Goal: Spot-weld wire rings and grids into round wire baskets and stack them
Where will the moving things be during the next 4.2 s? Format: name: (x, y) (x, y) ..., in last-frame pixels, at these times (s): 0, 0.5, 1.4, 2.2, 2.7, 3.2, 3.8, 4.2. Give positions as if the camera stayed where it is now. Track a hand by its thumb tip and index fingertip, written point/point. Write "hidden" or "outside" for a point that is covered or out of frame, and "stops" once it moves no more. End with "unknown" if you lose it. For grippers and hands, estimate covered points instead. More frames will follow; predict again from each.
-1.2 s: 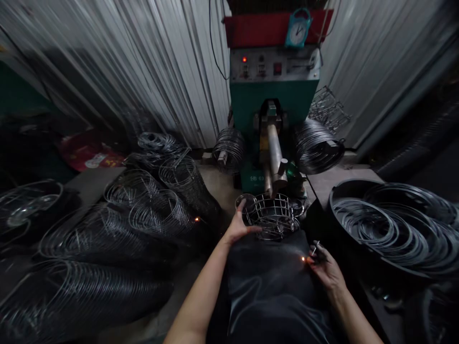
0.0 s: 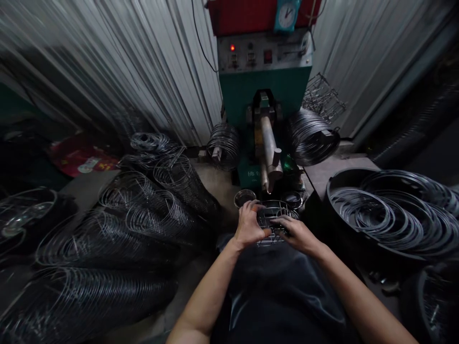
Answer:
round wire ring basket: (273, 221) (270, 210) (267, 199) (263, 200) (267, 213) (273, 223) (276, 227) (270, 223)
round wire grid jig: (273, 226) (270, 216) (268, 204) (266, 205) (268, 217) (274, 226) (276, 232) (270, 229)
left hand: (268, 230)/(266, 208) (265, 215)/(264, 197) (265, 200)/(260, 185) (256, 206)/(241, 190) (261, 229)/(249, 200) (271, 237)/(268, 206) (270, 240)/(268, 207) (269, 233)/(265, 202)
right hand: (278, 230)/(269, 222) (277, 216)/(267, 213) (291, 220)/(288, 216) (306, 227)/(306, 224) (298, 246)/(296, 243) (283, 230)/(282, 227) (278, 243)/(271, 236) (275, 232)/(268, 231)

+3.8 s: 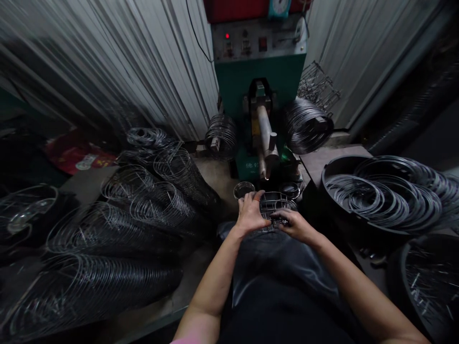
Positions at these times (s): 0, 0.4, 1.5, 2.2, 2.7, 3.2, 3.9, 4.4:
round wire ring basket: (273, 209) (268, 206) (266, 194) (267, 183) (266, 191) (265, 199) (269, 207) (266, 199)
round wire grid jig: (273, 214) (268, 212) (265, 200) (268, 188) (267, 196) (267, 204) (268, 213) (266, 204)
left hand: (268, 222)/(265, 192) (267, 216)/(263, 188) (267, 196)/(264, 180) (265, 183)/(261, 169) unknown
right hand: (275, 223)/(269, 218) (272, 214)/(266, 214) (270, 193)/(266, 194) (294, 226)/(293, 219) (308, 216)/(306, 215) (289, 219)/(284, 214) (273, 216)/(267, 210) (271, 206)/(264, 205)

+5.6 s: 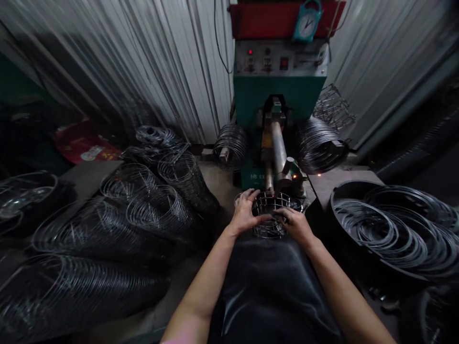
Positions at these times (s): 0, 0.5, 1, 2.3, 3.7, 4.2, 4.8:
round wire ring basket: (271, 212) (272, 212) (270, 209) (265, 216) (274, 208) (272, 202) (270, 202)
round wire grid jig: (270, 221) (272, 221) (269, 219) (265, 223) (274, 215) (272, 209) (271, 207)
left hand: (267, 215)/(259, 193) (258, 207)/(260, 203) (261, 208)/(261, 204) (259, 210)/(261, 207) (273, 216)/(261, 189) (271, 207)/(258, 183) (270, 204)/(256, 182)
right hand: (278, 216)/(272, 213) (281, 218)/(275, 212) (278, 216)/(275, 213) (265, 207)/(264, 206) (292, 250)/(291, 253) (299, 256)/(297, 251) (305, 254)/(304, 252)

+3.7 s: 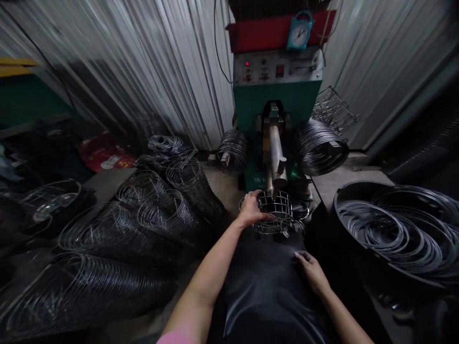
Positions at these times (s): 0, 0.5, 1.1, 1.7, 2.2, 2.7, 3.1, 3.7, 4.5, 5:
round wire ring basket: (273, 210) (271, 205) (270, 204) (272, 210) (266, 223) (273, 227) (274, 226) (274, 224) (272, 215) (270, 206)
round wire grid jig: (273, 217) (272, 212) (271, 210) (272, 217) (267, 227) (273, 232) (274, 230) (273, 229) (271, 222) (272, 212)
left hand: (272, 218)/(261, 192) (271, 209)/(258, 186) (270, 206)/(256, 185) (269, 218)/(256, 191) (260, 233)/(249, 204) (269, 241)/(266, 209) (269, 241)/(266, 208) (268, 234)/(267, 216) (270, 215)/(263, 190) (270, 203)/(262, 183)
right hand: (294, 253)/(293, 257) (300, 259)/(299, 255) (307, 258)/(306, 255) (296, 279)/(294, 275) (292, 265)/(290, 258) (278, 238)/(271, 234) (277, 236)/(268, 230) (281, 237)/(269, 230) (281, 217)/(270, 212) (289, 238)/(285, 234)

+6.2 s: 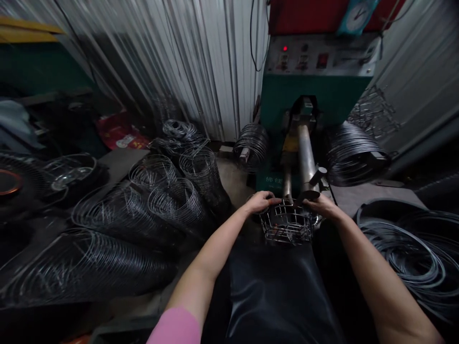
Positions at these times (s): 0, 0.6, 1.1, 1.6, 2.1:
round wire ring basket: (287, 221) (289, 223) (202, 234) (170, 202) hidden
round wire grid jig: (287, 226) (293, 221) (286, 233) (278, 247) (267, 279)
left hand: (281, 200)/(275, 204) (264, 218)/(266, 215) (190, 211)/(193, 208) (181, 202)/(179, 199) (239, 251)/(243, 235)

